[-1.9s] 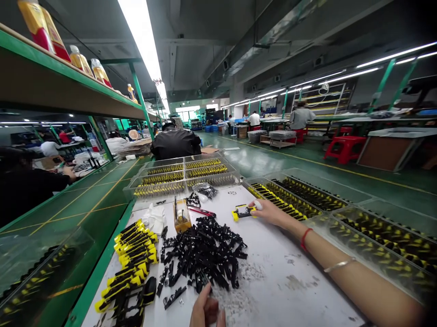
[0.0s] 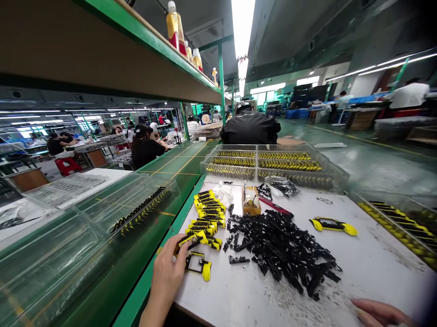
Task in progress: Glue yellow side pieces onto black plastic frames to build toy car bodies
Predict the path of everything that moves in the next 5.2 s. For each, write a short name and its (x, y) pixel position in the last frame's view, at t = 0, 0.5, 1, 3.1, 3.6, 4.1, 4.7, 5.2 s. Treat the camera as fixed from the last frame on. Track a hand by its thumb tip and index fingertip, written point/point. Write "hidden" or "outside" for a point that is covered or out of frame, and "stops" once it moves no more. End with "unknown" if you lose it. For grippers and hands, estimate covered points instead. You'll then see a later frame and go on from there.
yellow and black toy car body: (191, 241) (241, 262) (268, 290) (296, 312) (285, 322) outside (296, 304) (295, 303)
small white glue bottle: hidden (380, 317) (337, 294) hidden hidden hidden outside outside
small black plastic piece: hidden hidden hidden (302, 315) (306, 322) outside (314, 318) (304, 312)
left hand: (185, 244)/(187, 238) (244, 276)/(231, 247) (274, 304)/(260, 269) unknown

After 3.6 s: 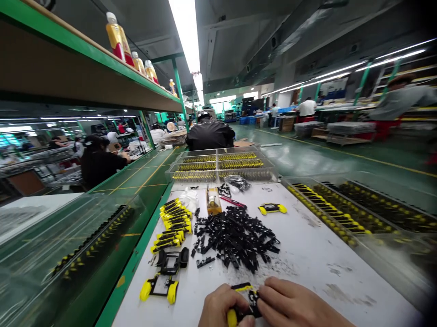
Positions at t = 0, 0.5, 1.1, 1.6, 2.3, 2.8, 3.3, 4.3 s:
yellow and black toy car body: (243, 302) (250, 302) (247, 283) (247, 282) (244, 286) (245, 289) (245, 290) (250, 287)
small white glue bottle: hidden hidden (293, 308) (282, 311) (266, 284) (264, 287) (263, 291) (276, 276)
left hand: (244, 324)/(248, 318) (252, 320)/(255, 306) (246, 284)/(240, 264) (240, 281)/(239, 266) (237, 273)/(241, 276) (236, 273)/(243, 281) (237, 275)/(244, 282) (246, 288)/(240, 277)

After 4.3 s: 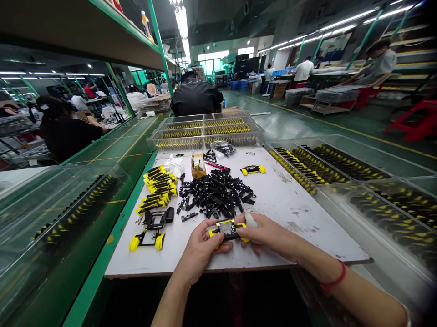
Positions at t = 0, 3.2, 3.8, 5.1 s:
yellow and black toy car body: (227, 230) (228, 233) (217, 230) (202, 221)
small white glue bottle: (250, 220) (226, 210) (213, 204) (219, 204)
right hand: (234, 230)/(233, 230) (226, 213)/(229, 219) (211, 210)/(211, 214) (208, 202)/(209, 201)

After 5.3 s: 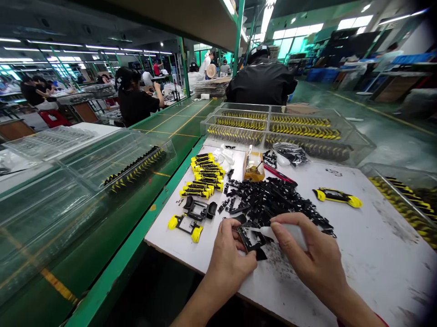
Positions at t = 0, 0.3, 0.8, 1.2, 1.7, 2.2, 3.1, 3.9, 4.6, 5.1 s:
small white glue bottle: (292, 235) (288, 234) (288, 234) (289, 234) (288, 234) (304, 233) (301, 240) (310, 217) (272, 159) (332, 191)
right hand: (276, 225)/(274, 223) (273, 225)/(272, 223) (273, 225)/(272, 224) (273, 223)/(272, 222) (270, 224)/(271, 223) (285, 221)/(285, 220) (278, 231)/(277, 232) (314, 204)/(298, 203) (259, 161)/(260, 161) (296, 180)/(299, 179)

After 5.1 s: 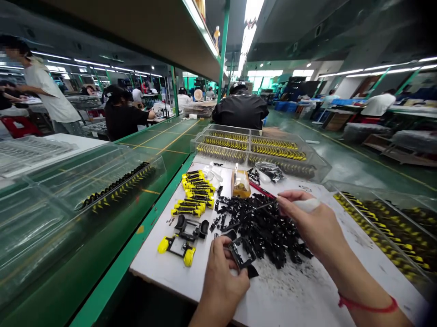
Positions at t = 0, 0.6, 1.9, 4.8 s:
small white glue bottle: (305, 206) (279, 226) (291, 234) hidden
right hand: (277, 197)/(278, 195) (254, 222)/(256, 221) (266, 233)/(265, 230) unknown

